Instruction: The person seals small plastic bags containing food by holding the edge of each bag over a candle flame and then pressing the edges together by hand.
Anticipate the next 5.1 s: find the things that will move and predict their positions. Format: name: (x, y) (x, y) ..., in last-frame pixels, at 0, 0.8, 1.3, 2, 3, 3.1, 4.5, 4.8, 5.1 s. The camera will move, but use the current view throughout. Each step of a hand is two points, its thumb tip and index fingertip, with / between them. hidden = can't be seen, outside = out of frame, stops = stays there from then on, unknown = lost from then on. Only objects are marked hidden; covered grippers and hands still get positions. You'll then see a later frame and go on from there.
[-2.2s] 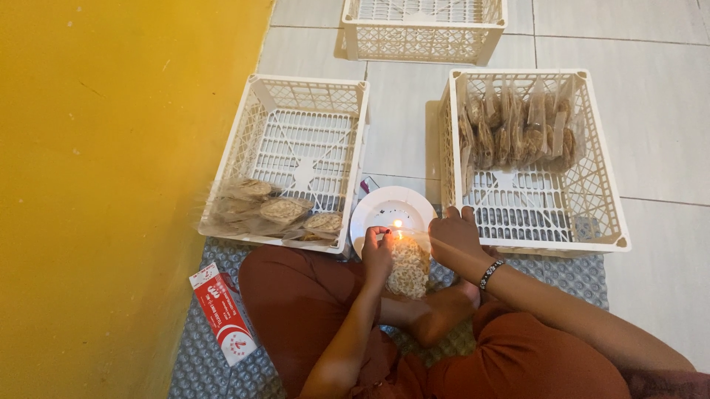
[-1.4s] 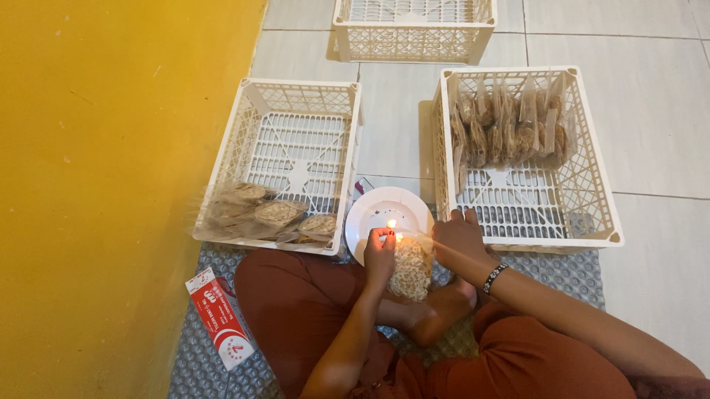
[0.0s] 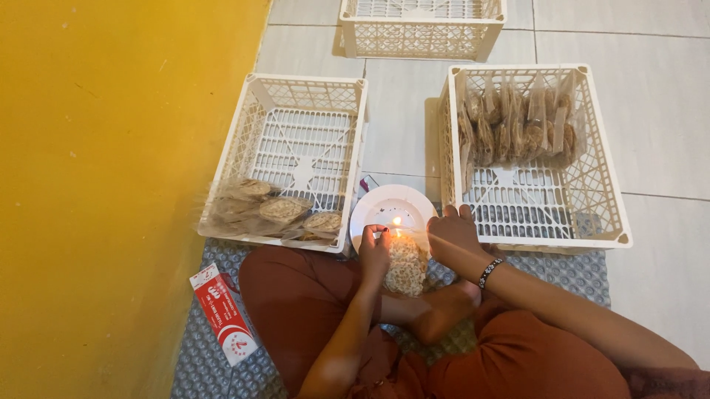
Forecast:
clear plastic bag of crackers: (406, 264) (429, 280) (427, 265) (432, 272) stops
left hand: (387, 232)/(386, 232) (408, 257)/(410, 250) (421, 274)/(406, 244) (436, 282)/(405, 230) (421, 266)/(416, 256) (419, 264)/(414, 265) (424, 271)/(422, 257) (427, 273)/(420, 256) (423, 268)/(418, 272)
right hand: (437, 230)/(439, 238) (434, 258)/(429, 241) (439, 260)/(433, 253) (438, 268)/(436, 258) (433, 270)/(436, 260) (430, 271)/(438, 260) (430, 271)/(429, 259) (433, 274)/(434, 261) (433, 271)/(435, 260)

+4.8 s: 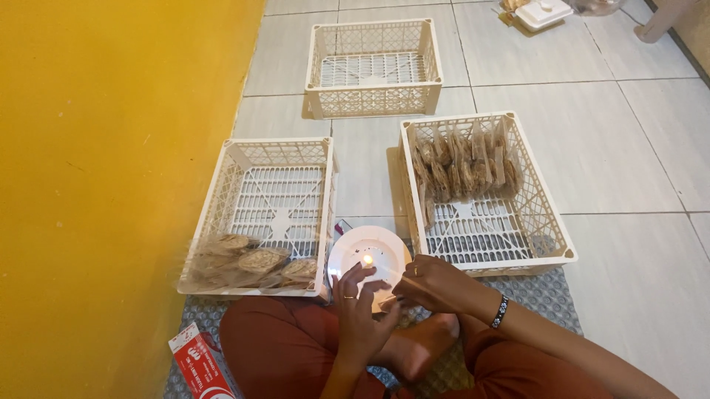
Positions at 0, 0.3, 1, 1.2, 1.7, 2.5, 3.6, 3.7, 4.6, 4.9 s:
clear plastic bag of crackers: (397, 303) (398, 302) (394, 302) (395, 302) (397, 303) (394, 303) (430, 210) (450, 193) (428, 206) (427, 206)
left hand: (395, 305)/(386, 289) (391, 300)/(386, 305) (404, 313)/(382, 277) (391, 299)/(386, 292) (388, 299)/(382, 303) (388, 301)/(385, 301) (328, 302)/(324, 280) (316, 310)/(317, 292) (300, 323)/(285, 307) (297, 324)/(287, 307)
right hand: (401, 305)/(401, 293) (401, 302)/(401, 291) (403, 295)/(401, 288) (400, 301)/(399, 288) (401, 303)/(399, 289) (399, 302)/(395, 289) (464, 210)/(451, 207) (484, 197)/(477, 187) (425, 222)/(427, 212) (426, 230)/(440, 207)

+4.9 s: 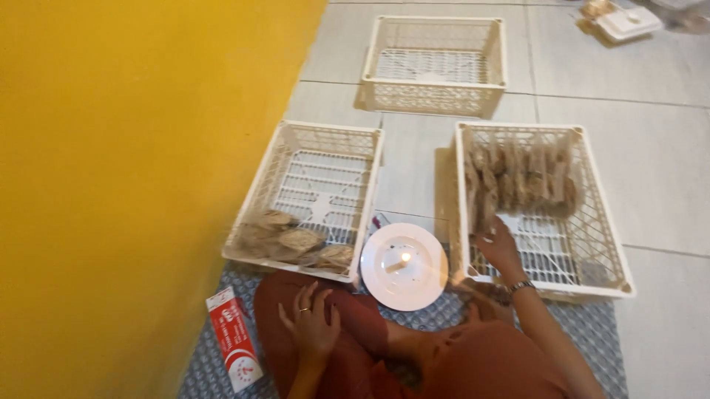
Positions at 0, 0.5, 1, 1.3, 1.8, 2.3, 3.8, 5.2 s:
clear plastic bag of crackers: (334, 256) (334, 256) (320, 255) (335, 313) (359, 323) (375, 326) (435, 337) (430, 314)
left hand: (335, 309)/(328, 290) (361, 269)/(352, 248) (298, 244)/(299, 237) (325, 271)/(335, 269) (331, 284)/(299, 295) (337, 327)/(346, 317) (384, 295)/(399, 280) (388, 283)/(395, 272)
right hand: (477, 239)/(494, 217) (483, 237)/(509, 213) (456, 220)/(467, 180) (354, 323)/(333, 257) (371, 314)/(340, 311) (389, 317)/(367, 319) (432, 286)/(416, 289) (425, 263)/(424, 274)

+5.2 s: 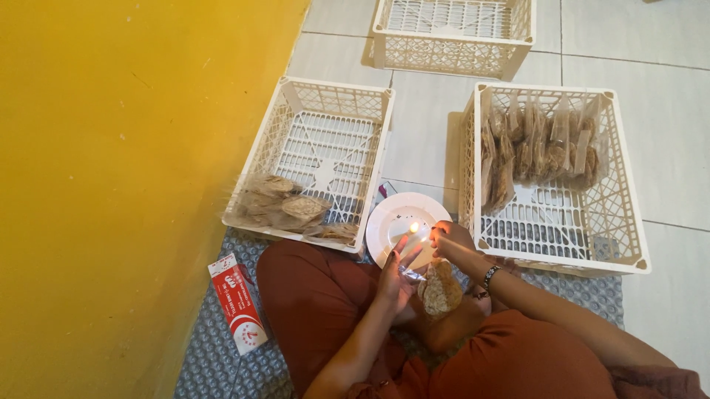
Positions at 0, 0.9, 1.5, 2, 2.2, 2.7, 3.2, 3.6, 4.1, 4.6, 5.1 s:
clear plastic bag of crackers: (434, 280) (430, 282) (430, 282) (430, 284) (430, 283) (431, 282) (429, 297) (431, 298) (424, 291) stops
left hand: (393, 250)/(401, 239) (388, 253)/(395, 241) (384, 256)/(391, 244) (383, 259)/(390, 247) (385, 257)/(392, 245) (388, 253)/(398, 243) (395, 264)/(411, 254) (394, 260)/(409, 251) (391, 250)/(402, 242) (388, 243)/(399, 236) (388, 244)/(400, 236)
right hand: (433, 231)/(431, 241) (425, 230)/(422, 241) (424, 232)/(422, 244) (423, 234)/(420, 244) (425, 232)/(422, 243) (430, 232)/(427, 242) (438, 245)/(432, 253) (437, 248)/(434, 253) (437, 240)/(430, 248) (434, 237)/(429, 244) (432, 235)/(428, 243)

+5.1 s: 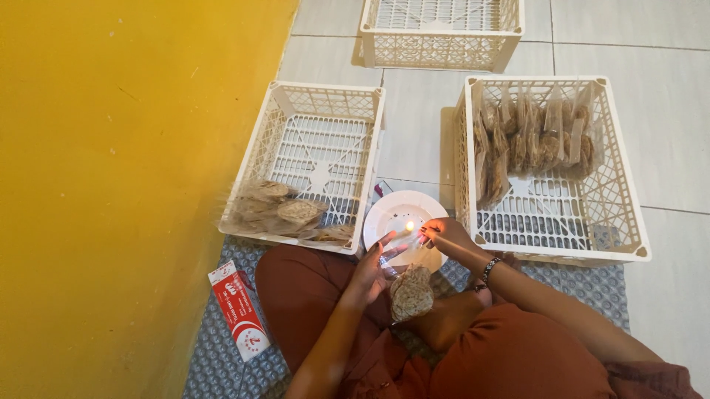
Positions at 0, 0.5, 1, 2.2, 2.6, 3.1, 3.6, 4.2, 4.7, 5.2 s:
clear plastic bag of crackers: (412, 284) (412, 284) (414, 282) (417, 287) (418, 286) (416, 284) (417, 284) (419, 280) (422, 269) (425, 265)
left hand: (379, 241)/(391, 232) (381, 240)/(393, 232) (385, 238)/(398, 232) (386, 242)/(401, 235) (387, 242)/(402, 235) (388, 240)/(403, 233) (394, 240)/(396, 231) (389, 239)/(404, 230) stops

